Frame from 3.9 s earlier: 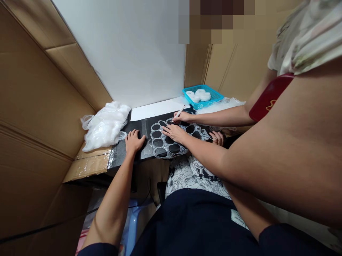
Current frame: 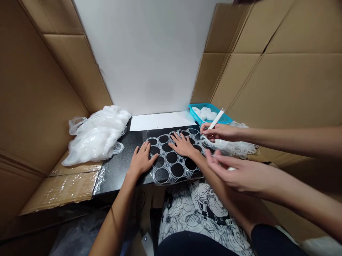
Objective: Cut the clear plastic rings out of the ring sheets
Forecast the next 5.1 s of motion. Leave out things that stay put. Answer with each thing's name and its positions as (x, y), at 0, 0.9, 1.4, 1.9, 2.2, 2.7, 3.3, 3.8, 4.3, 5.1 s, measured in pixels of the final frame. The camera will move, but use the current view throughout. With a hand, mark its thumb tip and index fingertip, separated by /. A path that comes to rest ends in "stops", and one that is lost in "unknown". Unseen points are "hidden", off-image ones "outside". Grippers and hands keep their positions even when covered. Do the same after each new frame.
white craft knife: (215, 122) (197, 139) (185, 119) (150, 118) (155, 120) (159, 125) (159, 126) (159, 127) (160, 126) (156, 132)
left hand: (157, 154)/(152, 143) (151, 135)/(152, 135) (149, 135)/(150, 137) (148, 139)/(152, 139) (148, 139)/(152, 140) (149, 140)/(153, 139) stops
right hand: (172, 147)/(171, 138) (200, 140)/(202, 142) (188, 113)/(185, 114) (152, 124)/(149, 129) (153, 128)/(153, 132) (154, 132)/(155, 134) (154, 132)/(151, 136) (154, 133)/(151, 136) (154, 131)/(151, 135) (152, 136)/(149, 138)

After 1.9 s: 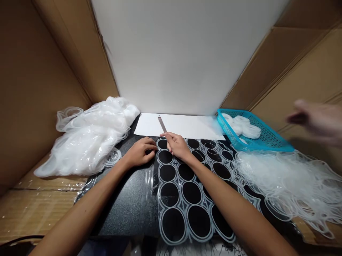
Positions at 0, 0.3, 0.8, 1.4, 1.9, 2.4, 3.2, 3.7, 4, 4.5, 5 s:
clear plastic ring sheet: (198, 185) (198, 185) (198, 185) (198, 185) (198, 185) (198, 185) (198, 185) (198, 182) (200, 181) (196, 177) (196, 177)
white craft knife: (163, 127) (170, 131) (175, 140) (175, 143) (174, 144) (177, 142) (167, 151) (172, 136) (175, 134) (170, 135) (169, 133)
right hand: (164, 132)/(159, 137) (165, 138)/(163, 142) (165, 144)/(165, 146) (164, 145)/(160, 148) (164, 146)/(159, 148) (165, 143)/(160, 147) (161, 148)/(157, 149) (162, 140)/(158, 145) (162, 140)/(159, 144) (163, 143)/(159, 147) (162, 142)/(158, 146)

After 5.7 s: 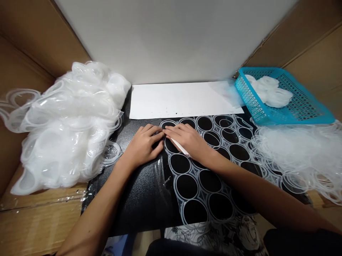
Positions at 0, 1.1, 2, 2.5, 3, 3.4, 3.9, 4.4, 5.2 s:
clear plastic ring sheet: (214, 165) (214, 165) (214, 165) (218, 170) (244, 165) (220, 169) hidden outside hidden
white craft knife: (178, 146) (317, 110) (312, 89) (241, 125) (272, 113) (257, 143) outside outside (327, 143)
thin clear plastic ring: (228, 124) (220, 141) (254, 111) hidden hidden hidden hidden hidden hidden
thin clear plastic ring: (212, 139) (212, 139) (212, 139) (212, 139) (212, 139) (212, 139) (212, 139) (212, 139) (229, 123)
left hand: (163, 141)/(166, 136) (157, 132)/(158, 127) (157, 132)/(158, 128) (169, 130)/(161, 127) (157, 112)/(149, 112) (171, 152)/(159, 138) outside/(304, 164) (334, 126)/(313, 120) (231, 128)/(227, 121)
right hand: (169, 138)/(162, 133) (277, 129)/(251, 135) (281, 101)/(276, 105) (240, 120)/(230, 118) (278, 111)/(264, 110) (250, 143)/(247, 138) outside unknown

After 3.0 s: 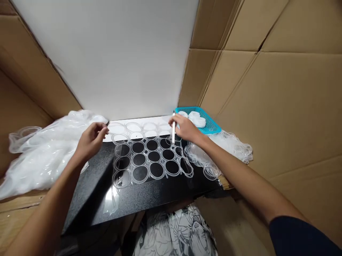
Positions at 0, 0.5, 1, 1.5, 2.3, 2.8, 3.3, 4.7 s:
clear plastic ring sheet: (147, 151) (152, 164) (183, 150) (219, 151) hidden hidden hidden hidden
white craft knife: (174, 129) (177, 147) (240, 132) (232, 139) (224, 145) (224, 141) (227, 174) hidden
thin clear plastic ring: (158, 152) (158, 152) (158, 152) (158, 152) (174, 140) (172, 143) (202, 159) outside
left hand: (108, 131)/(106, 132) (123, 159)/(120, 152) (157, 138)/(151, 140) (210, 133)/(206, 132) (175, 143)/(173, 139) (175, 148)/(174, 143) (193, 156)/(188, 161) outside/(214, 235)
right hand: (176, 127)/(170, 128) (173, 148)/(172, 145) (224, 132)/(222, 131) unknown

